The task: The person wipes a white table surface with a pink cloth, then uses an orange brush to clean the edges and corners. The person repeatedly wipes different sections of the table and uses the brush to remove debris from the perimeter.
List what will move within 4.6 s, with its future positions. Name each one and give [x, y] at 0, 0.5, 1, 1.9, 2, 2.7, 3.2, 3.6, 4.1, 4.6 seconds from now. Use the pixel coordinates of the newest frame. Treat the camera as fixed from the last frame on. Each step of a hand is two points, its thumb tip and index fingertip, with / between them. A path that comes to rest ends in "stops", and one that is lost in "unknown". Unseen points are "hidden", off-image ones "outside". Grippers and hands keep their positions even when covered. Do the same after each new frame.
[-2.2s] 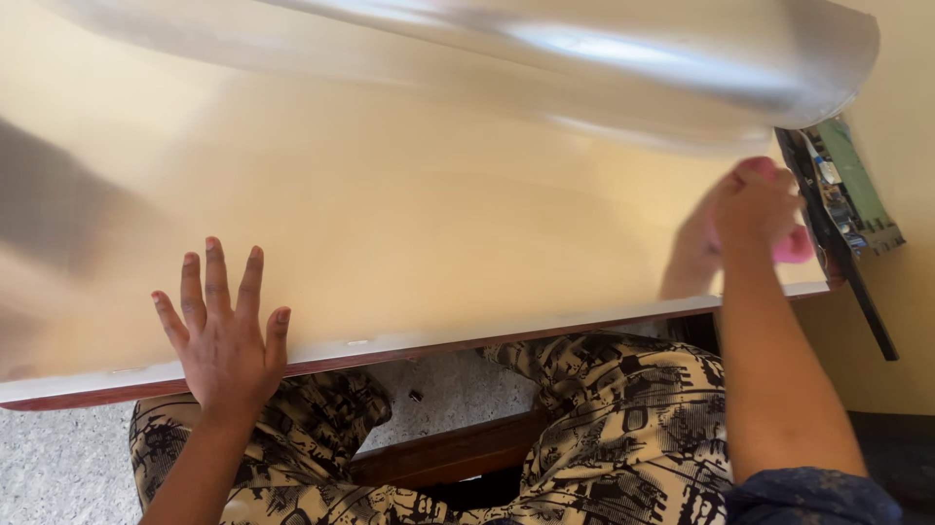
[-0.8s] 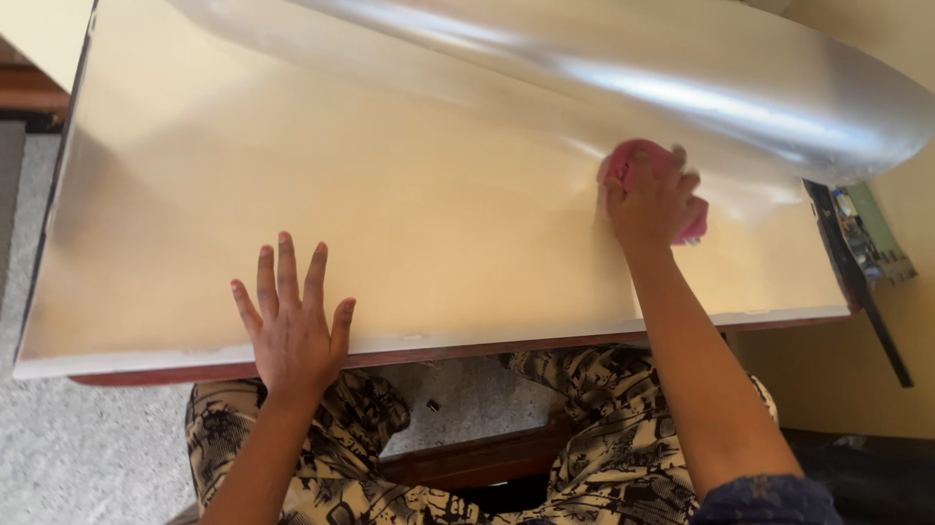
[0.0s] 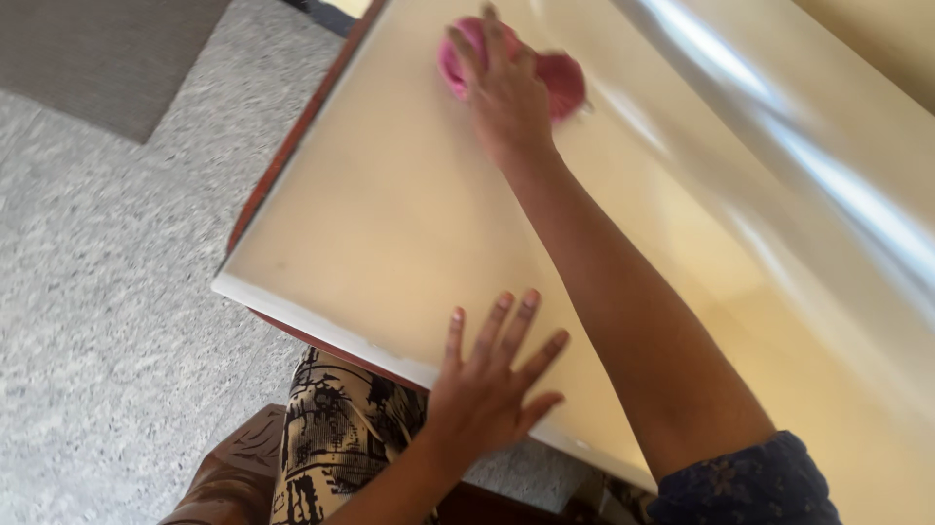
pink cloth: [510, 73] [634, 86] [442, 2] [577, 346] [610, 389] [803, 427] [585, 272] [757, 365] [816, 462] [613, 392]
left hand: [562, 398]/[563, 326] [558, 397]/[563, 329] [559, 390]/[561, 326] [558, 401]/[545, 316] [555, 401]/[543, 319] [551, 402]/[546, 326] [547, 388]/[544, 313] [549, 395]/[543, 320] [550, 396]/[544, 321] [543, 381]/[537, 309]
right hand: [478, 95]/[466, 40] [605, 59]/[620, 46] [405, 10]/[416, 6] [534, 402]/[516, 382] [580, 433]/[563, 417] [756, 422]/[757, 390] [549, 288]/[556, 263] [738, 378]/[736, 369] [801, 468]/[808, 434] [569, 399]/[583, 364]

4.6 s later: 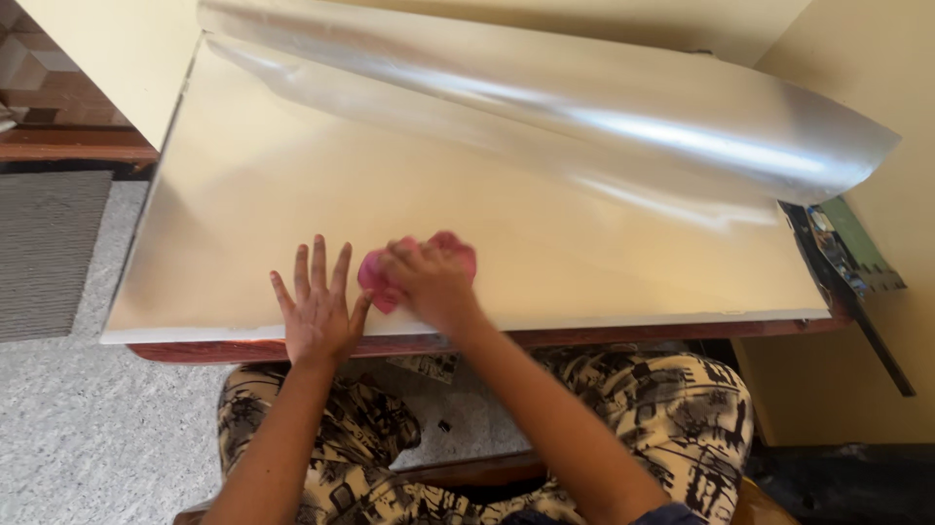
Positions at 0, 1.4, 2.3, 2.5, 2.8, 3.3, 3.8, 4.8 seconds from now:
pink cloth: [416, 271] [479, 176] [474, 241] [405, 267] [533, 284] [612, 281] [422, 258] [608, 252]
right hand: [389, 289]/[384, 260] [459, 169]/[455, 177] [442, 254]/[443, 240] [369, 295]/[375, 273] [510, 321]/[509, 274] [588, 303]/[589, 280] [408, 293]/[392, 255] [583, 258]/[587, 230]

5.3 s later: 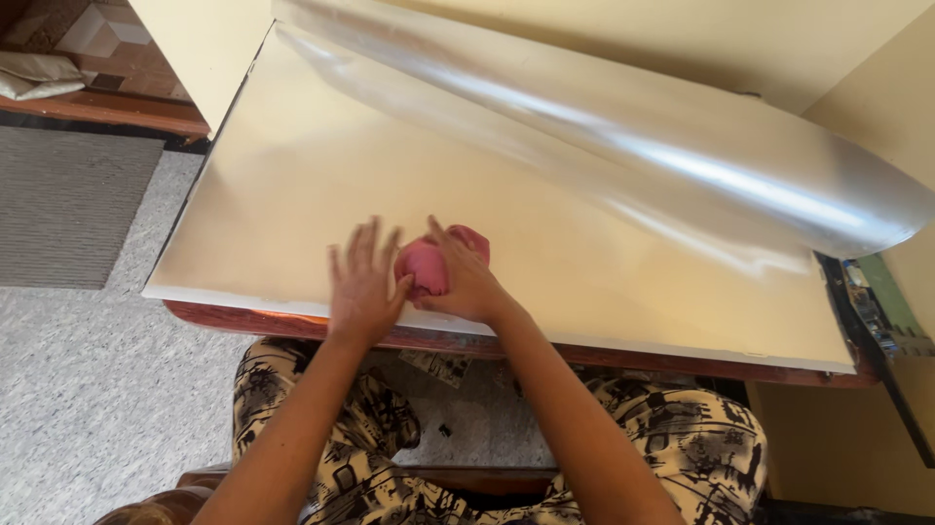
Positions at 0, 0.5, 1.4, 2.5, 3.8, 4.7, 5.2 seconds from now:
pink cloth: [440, 262] [489, 262] [434, 256] [361, 237] [472, 241] [287, 202] [581, 243]
left hand: [413, 271]/[402, 230] [499, 305]/[499, 242] [465, 280]/[465, 243] [398, 242]/[371, 202] [502, 257]/[500, 208] [330, 194]/[289, 158] [600, 258]/[607, 219]
right hand: [413, 302]/[434, 220] [581, 323]/[607, 271] [568, 314]/[577, 271] [570, 306]/[582, 257] [569, 293]/[582, 246] [566, 291]/[577, 245] [576, 277]/[592, 232]

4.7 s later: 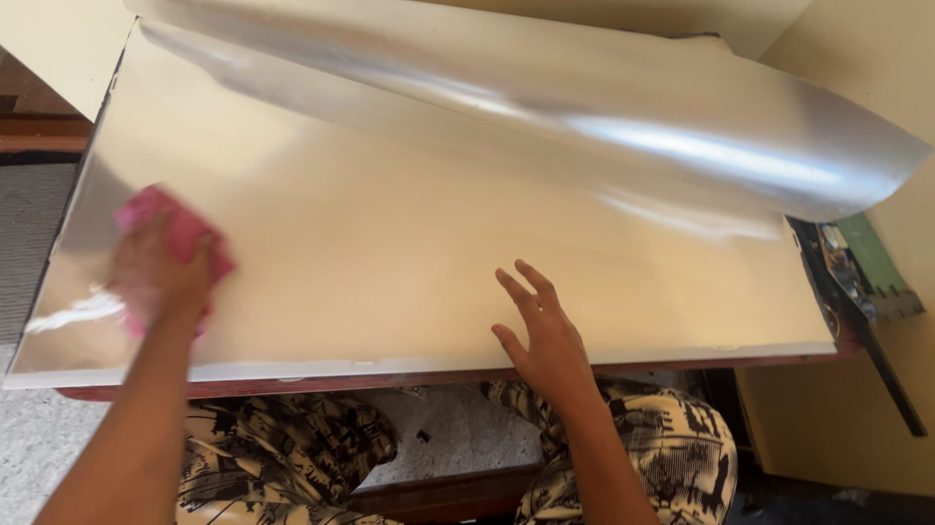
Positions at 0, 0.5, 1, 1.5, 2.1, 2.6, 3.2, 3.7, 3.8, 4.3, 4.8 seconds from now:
pink cloth: [169, 257] [519, 252] [285, 193] [193, 212] [457, 304] [540, 316] [486, 324] [514, 319] [495, 353] [487, 333] [509, 339]
left hand: [223, 238]/[162, 205] [543, 266]/[544, 221] [321, 199]/[309, 182] [234, 208]/[184, 169] [495, 319]/[482, 270] [525, 352]/[475, 281] [485, 314]/[458, 285] [479, 304]/[453, 259] [476, 310]/[482, 282] [459, 280]/[469, 281] [466, 298]/[504, 300]
right hand: [494, 325]/[501, 270] [503, 309]/[514, 255] [514, 309]/[525, 256] [502, 317]/[511, 267] [501, 325]/[517, 272] [561, 316]/[574, 286] [538, 338]/[568, 277] [539, 322]/[526, 301] [528, 340]/[515, 311] [524, 311]/[496, 296] [544, 313]/[511, 311]

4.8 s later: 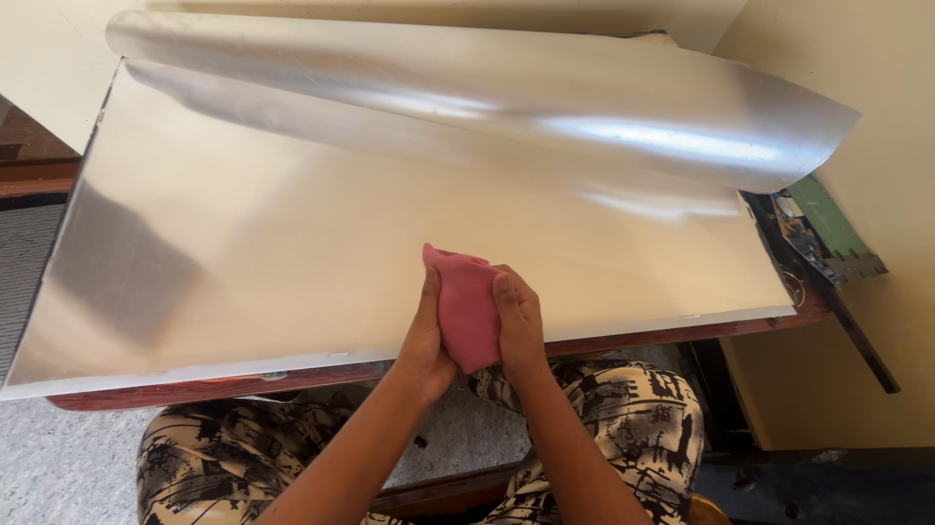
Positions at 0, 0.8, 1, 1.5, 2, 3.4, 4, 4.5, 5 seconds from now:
pink cloth: [467, 306] [436, 266] [453, 270] [467, 248] [529, 216] [522, 232] [378, 188] [416, 139] [270, 184]
left hand: [423, 269]/[466, 274] [428, 258]/[429, 255] [432, 277]/[397, 244] [342, 275]/[321, 238] [338, 287]/[316, 242] [333, 295]/[319, 254] [327, 295]/[312, 250] [321, 291]/[317, 246] [325, 294]/[327, 253]
right hand: [492, 276]/[469, 281] [432, 294]/[430, 253] [427, 295]/[427, 259] [447, 266]/[449, 233] [497, 226]/[501, 194] [508, 239]/[484, 197] [369, 199]/[348, 178] [394, 144]/[383, 122] unknown

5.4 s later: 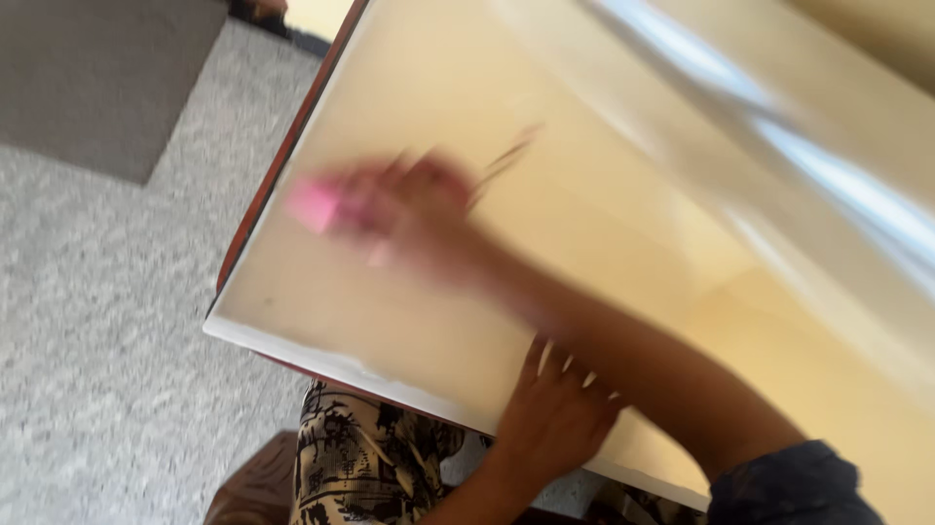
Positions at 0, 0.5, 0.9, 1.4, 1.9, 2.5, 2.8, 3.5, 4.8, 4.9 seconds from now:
pink cloth: [380, 195] [685, 205] [841, 355] [671, 407] [623, 429] [564, 298] [287, 273] [681, 466] [701, 288] [640, 239]
left hand: [624, 399]/[616, 352] [611, 402]/[607, 378] [602, 394]/[593, 364] [634, 444]/[627, 386] [654, 484]/[685, 416] [617, 306]/[613, 264] [370, 244]/[307, 200] [745, 468]/[741, 429] [746, 293]/[766, 258] [689, 244]/[687, 203]
right hand: [395, 203]/[384, 169] [629, 219]/[664, 172] [797, 358]/[844, 334] [652, 419]/[657, 380] [670, 447]/[664, 380] [825, 497]/[848, 452] [822, 490]/[845, 444] [822, 487]/[849, 439] [785, 454]/[813, 407] [786, 454]/[811, 407]

